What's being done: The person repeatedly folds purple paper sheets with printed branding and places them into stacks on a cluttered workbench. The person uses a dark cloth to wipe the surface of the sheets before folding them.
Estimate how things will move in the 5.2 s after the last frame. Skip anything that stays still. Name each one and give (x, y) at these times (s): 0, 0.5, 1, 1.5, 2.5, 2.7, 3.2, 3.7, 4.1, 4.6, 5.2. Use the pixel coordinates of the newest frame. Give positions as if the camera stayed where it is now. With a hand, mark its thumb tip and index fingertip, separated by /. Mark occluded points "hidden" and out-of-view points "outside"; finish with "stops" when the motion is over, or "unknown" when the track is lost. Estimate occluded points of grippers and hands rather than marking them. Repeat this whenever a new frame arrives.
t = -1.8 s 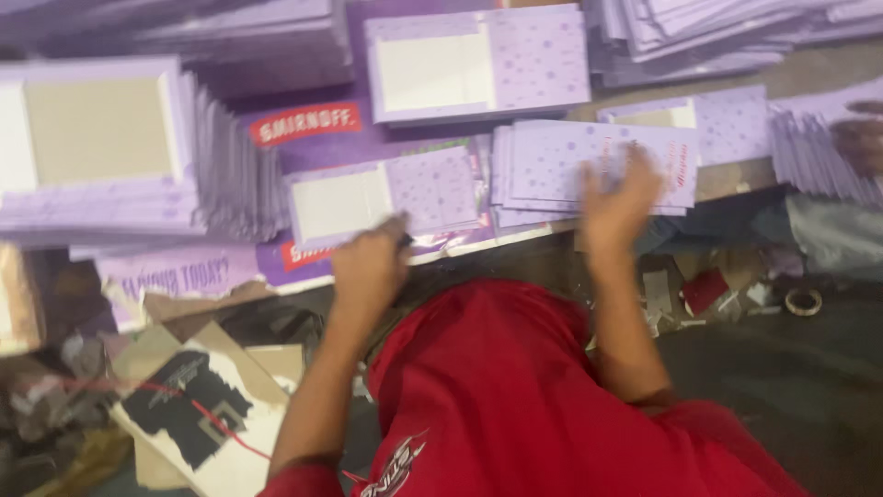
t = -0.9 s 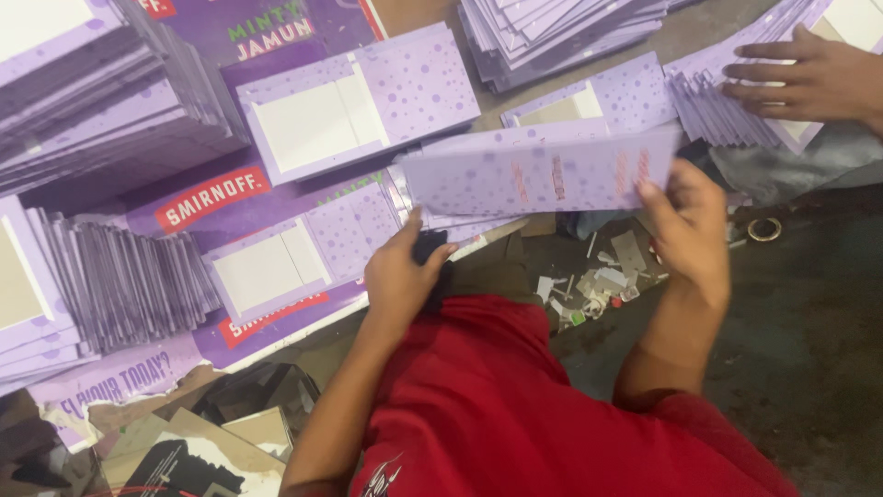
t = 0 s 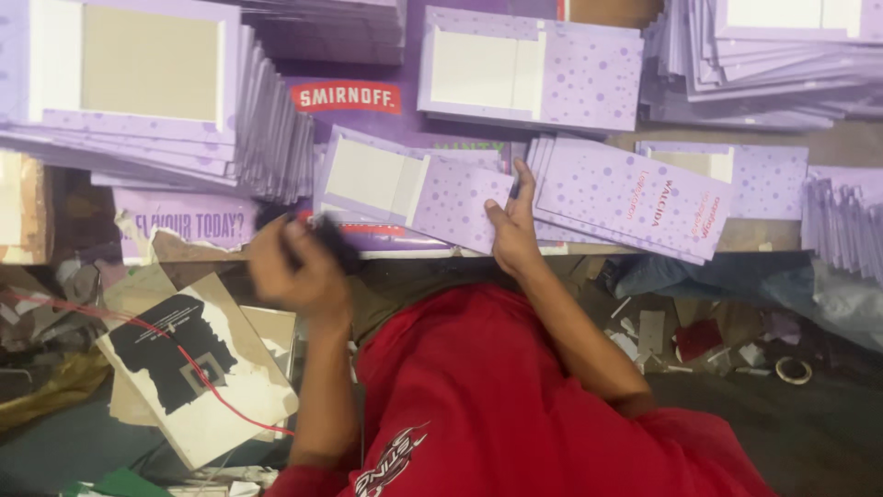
dark cloth: (315, 242) (436, 225) (371, 171) (356, 197) (354, 217) (348, 203) (336, 198) (331, 208) stops
left hand: (291, 222)/(285, 218) (501, 222)/(494, 206) (431, 150)/(416, 138) (425, 210)/(427, 174) (412, 216)/(428, 176) (412, 199)/(431, 159) (361, 199)/(340, 199) (387, 202)/(363, 167) stops
right hand: (489, 208)/(508, 166) (518, 184)/(477, 187) (475, 195)/(465, 182) (436, 202)/(467, 156) (477, 201)/(483, 163) (485, 198)/(495, 167) (478, 210)/(517, 158) (442, 219)/(457, 151) (435, 219)/(453, 155) (446, 169)/(452, 154) (440, 188)/(453, 155)

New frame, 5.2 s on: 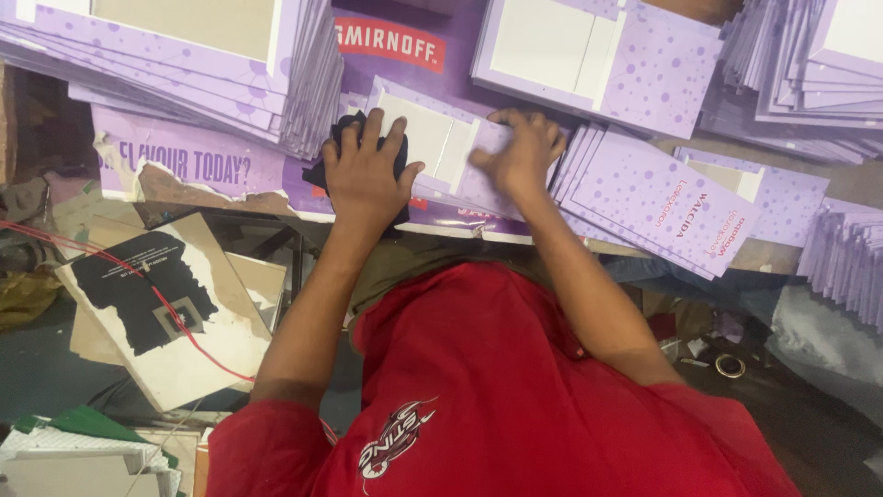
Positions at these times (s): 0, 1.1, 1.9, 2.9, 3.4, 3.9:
dark cloth: (353, 163) (341, 180) (323, 236) (364, 251) (386, 264) (397, 366)
purple dotted printed sheet: (459, 149) (440, 150) (443, 198) (450, 213) (463, 135) (341, 235)
thin bunch of purple sheets: hidden (437, 156) (443, 201) (450, 222) (462, 134) (342, 231)
left hand: (419, 166)/(397, 119) (398, 166)/(391, 154) (386, 205)/(350, 186) (381, 218)/(355, 193) (393, 218)/(369, 202) (375, 285)/(379, 245)
right hand: (473, 160)/(493, 125) (437, 191)/(467, 112) (441, 207)/(454, 164) (462, 211)/(459, 177) (473, 194)/(488, 146) (505, 187)/(456, 111)

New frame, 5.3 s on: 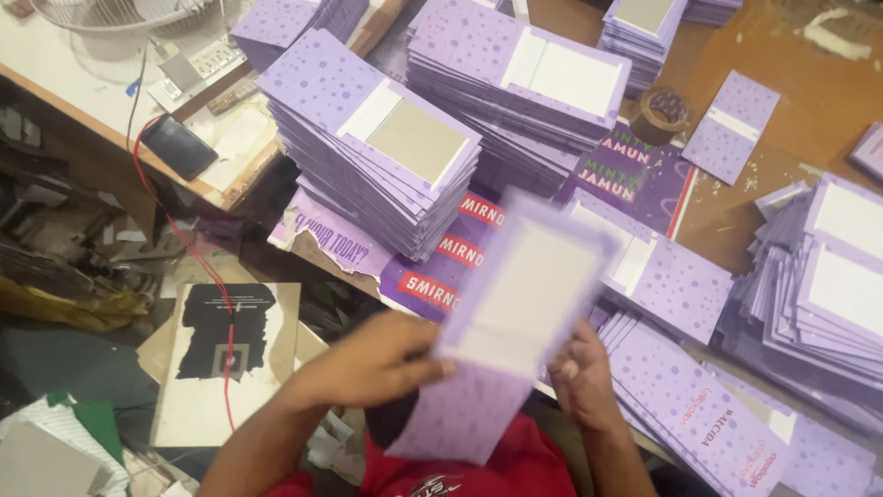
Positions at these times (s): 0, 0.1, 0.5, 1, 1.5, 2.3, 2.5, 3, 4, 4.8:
dark cloth: (390, 414) (386, 410) (368, 380) (380, 406) (385, 381) (404, 394) (414, 388) (535, 423) (663, 399) (606, 414)
purple dotted printed sheet: (504, 331) (508, 340) (501, 343) (509, 356) (442, 106) (392, 91) stops
thin bunch of purple sheets: (504, 331) (508, 340) (504, 345) (512, 358) (444, 115) (377, 114) (377, 114) (377, 114) hidden hidden
stack of purple printed sheets: (697, 421) (697, 421) (697, 421) (697, 421) (697, 421) (697, 421) (697, 421) (697, 421) (740, 431) (722, 457)
purple dotted printed sheet: (706, 418) (706, 418) (706, 418) (706, 418) (706, 418) (706, 418) (706, 418) (706, 418) (740, 426) (717, 447)
left hand: (445, 362)/(432, 349) (445, 370)/(453, 360) (442, 364)/(431, 354) (446, 340)/(450, 353) (394, 318)/(400, 333) (410, 333)/(413, 349) (421, 331)/(423, 344) (534, 395)/(540, 383) (678, 398)/(643, 356) (643, 430)/(663, 375)
right hand: (559, 351)/(555, 312) (585, 337)/(575, 303) (601, 340)/(563, 282) (584, 321)/(559, 297) (517, 152)/(500, 143) (471, 173)/(498, 204) (515, 255)/(513, 256) (520, 434)/(539, 400) (810, 478)/(801, 492) outside

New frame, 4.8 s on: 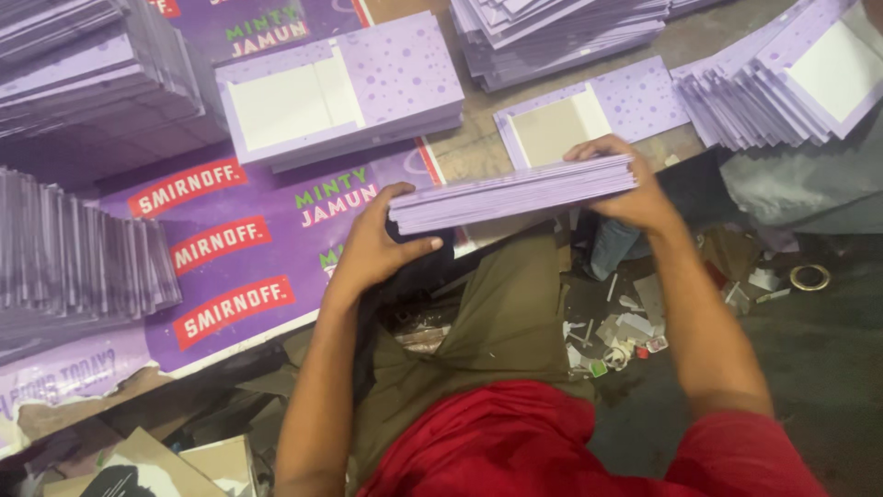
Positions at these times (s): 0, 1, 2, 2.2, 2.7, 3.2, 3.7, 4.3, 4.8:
dark cloth: (407, 269) (281, 271) (180, 184) (259, 75) (393, 56) (302, 110) (230, 82) (220, 81) (213, 80)
stack of purple printed sheets: (513, 193) (377, 159) (172, 99) (244, 79) (266, 62) (278, 46) (277, 56) (247, 91) (241, 95)
purple dotted printed sheet: (513, 185) (409, 139) (298, 55) (311, 52) (324, 66) (320, 62) (327, 56) (321, 49) (318, 49)
left hand: (440, 247)/(413, 188) (267, 217)/(277, 186) (146, 139)/(116, 132) (282, 5)/outside (409, 3)/outside (431, 44)/(403, 13) (232, 64)/(185, 67) (226, 62)/(179, 67) (224, 64)/(175, 69)
right hand: (571, 203)/(582, 162) (488, 116)/(478, 93) (405, 66)/(446, 47) (421, 63)/(453, 5) (413, 88)/(435, 28) (410, 82)/(440, 21) (408, 57)/(436, 13) (399, 48)/(446, 31) (401, 46)/(439, 48)

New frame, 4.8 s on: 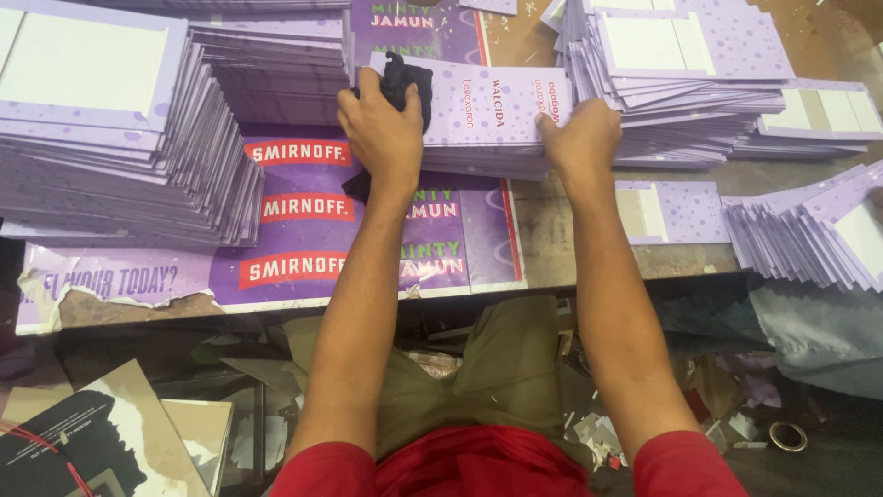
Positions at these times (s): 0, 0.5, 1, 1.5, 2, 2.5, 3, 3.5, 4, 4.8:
dark cloth: (400, 97) (403, 98) (401, 92) (405, 94) (407, 94) (408, 93) (404, 94) (402, 97) (328, 227) (466, 261)
purple dotted printed sheet: (472, 102) (475, 102) (475, 101) (476, 97) (476, 99) (475, 100) (473, 101) (478, 85) (406, 192) (401, 265)
left hand: (414, 88)/(378, 81) (414, 88)/(379, 82) (414, 87)/(380, 83) (416, 89)/(382, 84) (417, 88)/(381, 81) (417, 88)/(382, 83) (413, 89)/(378, 83) (412, 87)/(380, 82) (329, 211)/(295, 212) (477, 271)/(463, 251)
right hand: (540, 119)/(568, 130) (552, 108)/(583, 119) (548, 74)/(567, 102) (536, 95)/(567, 93) (537, 95)/(560, 91) (530, 92)/(558, 87) (533, 84)/(569, 94) (543, 48)/(544, 40) (499, 248)/(475, 243) (485, 239)/(489, 228)

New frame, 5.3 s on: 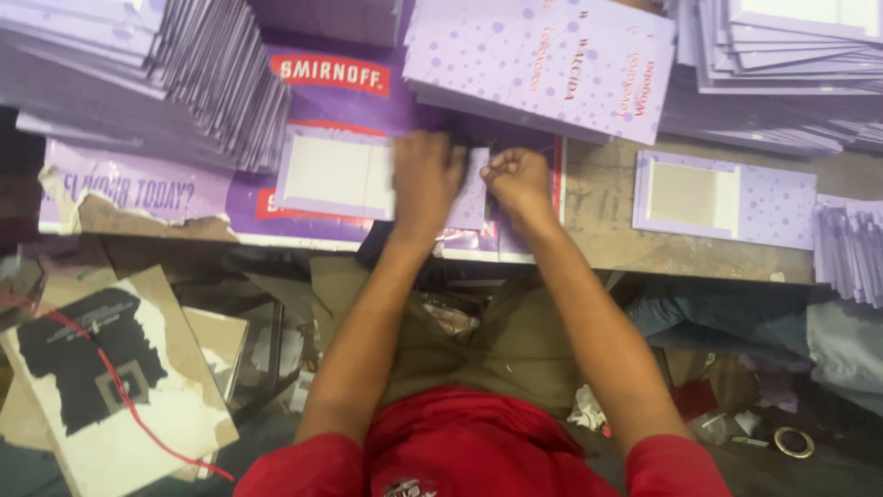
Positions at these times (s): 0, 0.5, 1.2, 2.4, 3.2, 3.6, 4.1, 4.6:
dark cloth: (414, 200) (443, 281) (621, 182) (614, 183) stops
purple dotted printed sheet: (384, 177) (385, 179) (400, 162) (399, 188) (395, 191) (392, 190) stops
left hand: (462, 148)/(446, 142) (455, 281)/(448, 272) (614, 289)/(616, 237) (460, 147)/(446, 154) (459, 203)/(451, 153) (455, 156)/(439, 113) (463, 223)/(449, 157) (459, 212)/(449, 161)
right hand: (484, 171)/(491, 165) (487, 163)/(497, 154) (493, 158)/(504, 130) (477, 182)/(496, 138) (470, 180)/(496, 147) (471, 178)/(497, 145) (470, 180)/(496, 157) (467, 182)/(494, 157)

